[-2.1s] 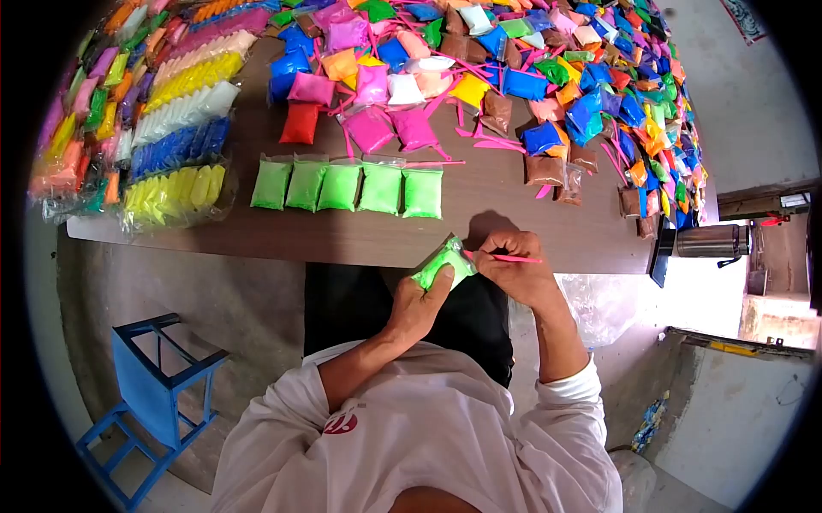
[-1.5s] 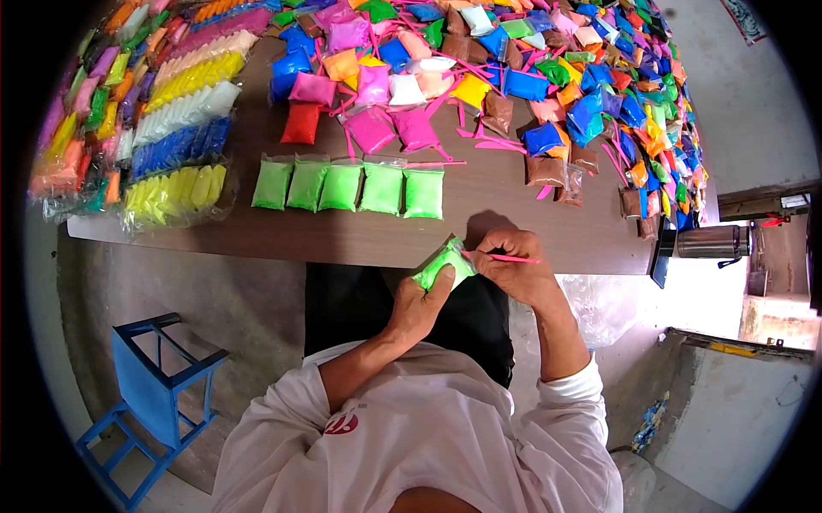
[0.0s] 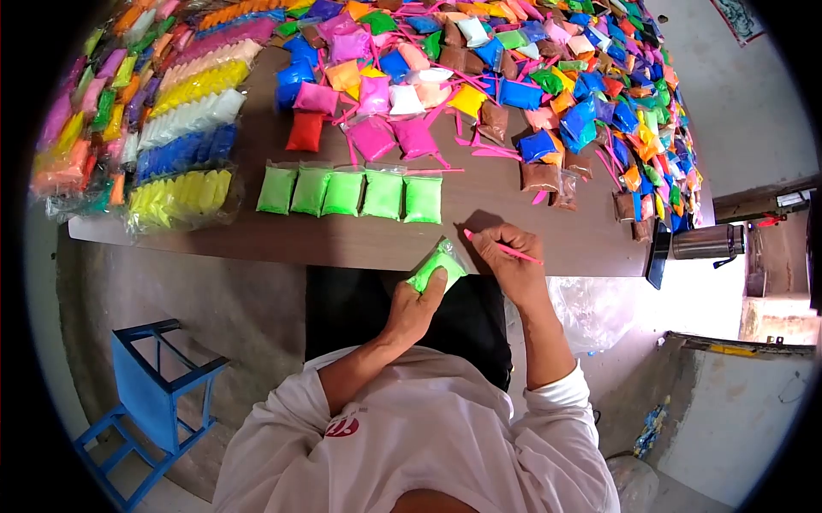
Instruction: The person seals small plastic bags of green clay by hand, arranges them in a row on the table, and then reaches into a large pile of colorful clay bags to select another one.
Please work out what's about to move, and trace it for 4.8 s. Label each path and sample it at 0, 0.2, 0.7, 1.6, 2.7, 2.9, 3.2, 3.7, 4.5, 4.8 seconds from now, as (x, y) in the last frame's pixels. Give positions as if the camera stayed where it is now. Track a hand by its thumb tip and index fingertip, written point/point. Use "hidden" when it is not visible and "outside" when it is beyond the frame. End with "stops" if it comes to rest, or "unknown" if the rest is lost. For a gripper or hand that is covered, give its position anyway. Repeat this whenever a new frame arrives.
pink plastic clay tool: (505, 249) (500, 256) (502, 262) (511, 265) (509, 255) (503, 260) (502, 261) (504, 265) (486, 249) (484, 256)
right hand: (480, 239)/(482, 246) (474, 249)/(477, 248) (484, 260)/(480, 255) (499, 261)/(495, 250) (485, 252)/(479, 250) (483, 257)/(478, 252) (482, 257)/(476, 253) (487, 261)/(481, 260) (461, 246)/(459, 243) (463, 248)/(465, 239)

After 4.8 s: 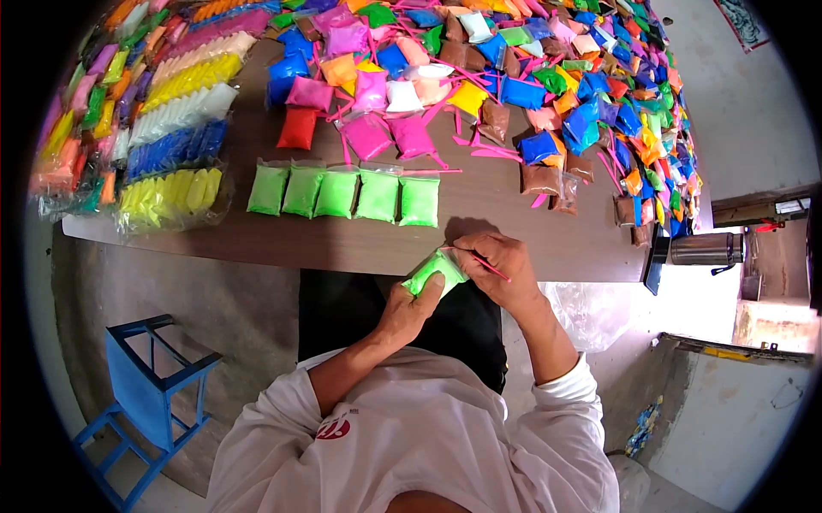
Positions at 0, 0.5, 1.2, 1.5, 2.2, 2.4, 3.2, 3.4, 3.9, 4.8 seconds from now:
light green clay bag: (435, 273) (441, 276) (440, 279) (439, 278) (439, 277) (440, 276) (453, 283) (453, 286) (464, 277) (464, 201)
pink plastic clay tool: (482, 263) (474, 241) (487, 257) (526, 243) (590, 300) (536, 300) (509, 308) (502, 309) (509, 287) (496, 199)
left hand: (440, 280)/(436, 291) (446, 282)/(439, 302) (446, 284)/(436, 306) (442, 285)/(434, 306) (442, 282)/(433, 308) (444, 281)/(438, 308) (457, 285)/(453, 306) (461, 287)/(456, 308) (474, 288)/(463, 313) (421, 279)/(414, 297)
right hand: (460, 254)/(462, 244) (457, 228)/(470, 229) (460, 256)/(461, 244) (495, 221)/(500, 237) (560, 287)/(569, 297) (510, 298)/(518, 299) (524, 281)/(507, 295) (477, 298)/(474, 308) (478, 277)/(473, 286) (476, 187)/(489, 170)

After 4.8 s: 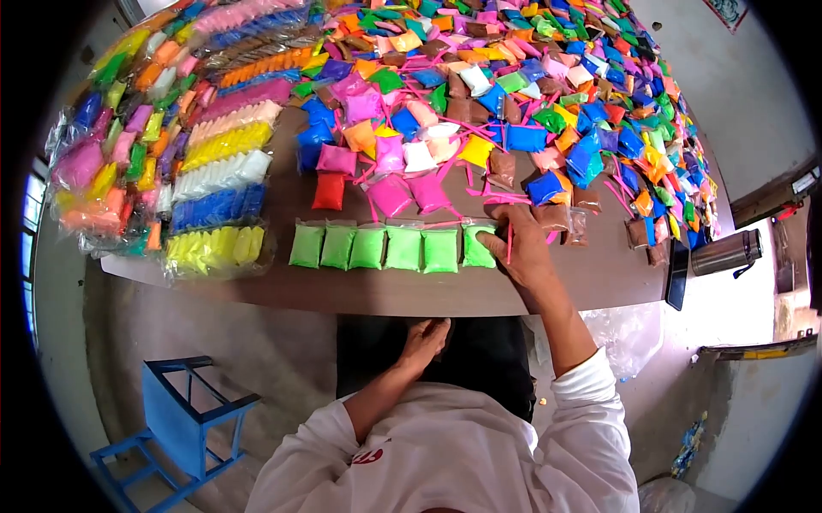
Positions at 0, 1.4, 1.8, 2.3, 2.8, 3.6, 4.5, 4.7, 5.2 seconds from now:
pink plastic clay tool: (510, 241) (607, 219) stops
light green clay bag: hidden (682, 201) (671, 192) (563, 276) (477, 310) (491, 320) (491, 324) (485, 340) (481, 323)
left hand: (448, 319)/(443, 336) (471, 305)/(455, 332) (473, 315)/(461, 339) (514, 325)/(509, 347) (475, 324)/(478, 329) (488, 336)/(492, 338) (489, 343)/(491, 336) (488, 359)/(492, 344) (479, 329)/(482, 336)
right hand: (487, 233)/(497, 216) (663, 208)/(666, 195) (668, 198)/(671, 187) (554, 301)/(573, 289) (502, 320)/(504, 309) (487, 327)/(483, 323) (494, 328)/(484, 327) (499, 339)/(494, 336) (494, 326)/(486, 315)

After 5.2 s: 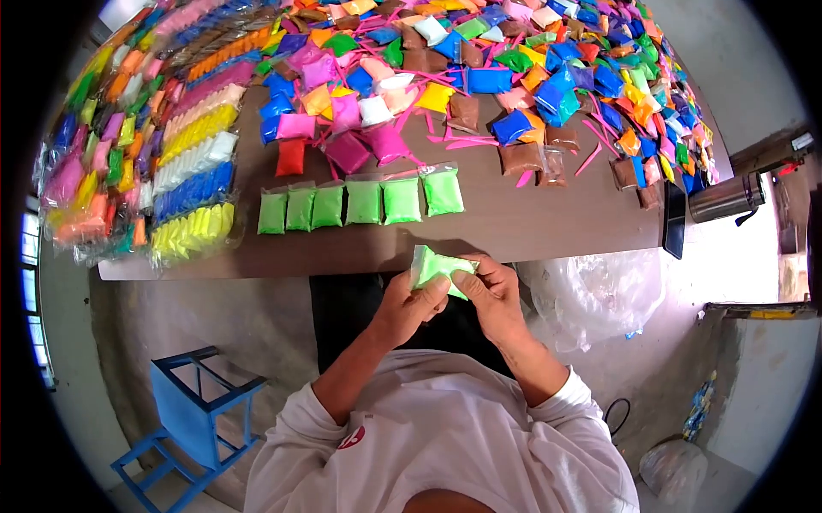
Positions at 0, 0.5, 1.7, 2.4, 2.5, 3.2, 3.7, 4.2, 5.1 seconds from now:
light green clay bag: (441, 271) (439, 271) (442, 270) (445, 276) (445, 278) (453, 292) (478, 277) (473, 187) (479, 188)
left hand: (442, 279)/(449, 287) (448, 284)/(450, 294) (450, 283)/(453, 296) (455, 289)/(457, 297) (455, 290)/(457, 298) (460, 307)/(455, 313) (463, 316)/(455, 317) (422, 292)/(412, 305) (405, 300)/(403, 273)
right hand: (459, 274)/(450, 263) (457, 270)/(450, 264) (469, 264)/(462, 261) (472, 261)/(462, 260) (463, 271)/(454, 266) (458, 300)/(458, 289) (481, 275)/(482, 264) (479, 186)/(495, 190) (293, 266)/(288, 220)

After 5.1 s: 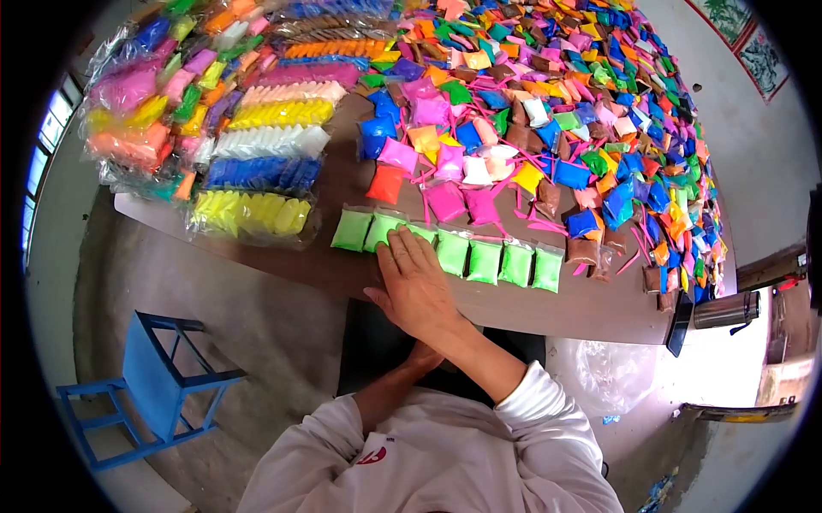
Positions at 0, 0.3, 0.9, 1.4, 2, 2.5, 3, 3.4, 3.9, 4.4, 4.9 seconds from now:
light green clay bag: hidden hidden hidden hidden hidden hidden (595, 255) (514, 341) (513, 341) (507, 343) (503, 332)
left hand: (447, 348)/(448, 322) (449, 343)/(449, 323) (454, 341)/(449, 340) (461, 338)/(454, 349) (457, 340)/(447, 348) (450, 336)/(443, 343) (474, 346)/(462, 356) (504, 363)/(491, 369) (518, 353)/(510, 360) (513, 362)/(504, 362) (511, 353)/(500, 362)
right hand: (373, 291)/(384, 246) (397, 288)/(420, 246) (468, 299)/(500, 262) (486, 306)/(517, 275) (609, 216)/(623, 200) (611, 144)/(617, 144) (604, 260)/(616, 234) (525, 344)/(523, 331) (521, 335)/(514, 335) (509, 339)/(506, 335) (517, 339)/(513, 343)

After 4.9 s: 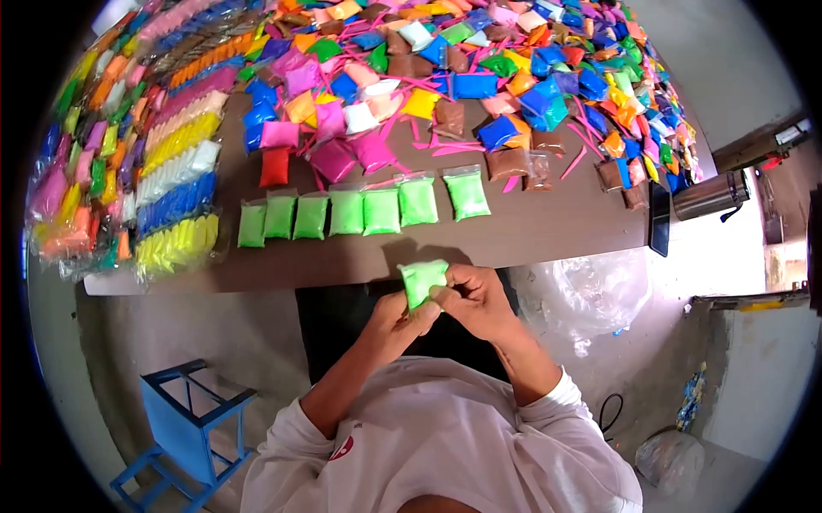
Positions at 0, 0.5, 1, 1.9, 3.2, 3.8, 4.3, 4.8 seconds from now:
light green clay bag: (423, 282) (455, 226) (455, 226) (433, 270) (517, 230) (500, 189) (497, 196) (494, 203)
brown clay bag: (506, 163) (506, 163) (518, 126) (519, 130) (519, 130) (519, 130) (519, 130) hidden
brown clay bag with loose clear plastic: (536, 172) (536, 172) (544, 127) (547, 137) stops
left hand: (434, 304)/(432, 316) (426, 275)/(421, 306) (420, 279)/(414, 308) (421, 285)/(428, 311) (453, 298)/(436, 321) (402, 289)/(403, 304) stops
right hand: (436, 286)/(437, 292) (518, 191)/(525, 180) (525, 128)/(532, 112) (438, 268)/(436, 260) (517, 227)/(508, 221) (505, 193)/(518, 170) (466, 197)/(469, 167) (485, 126)/(483, 107)

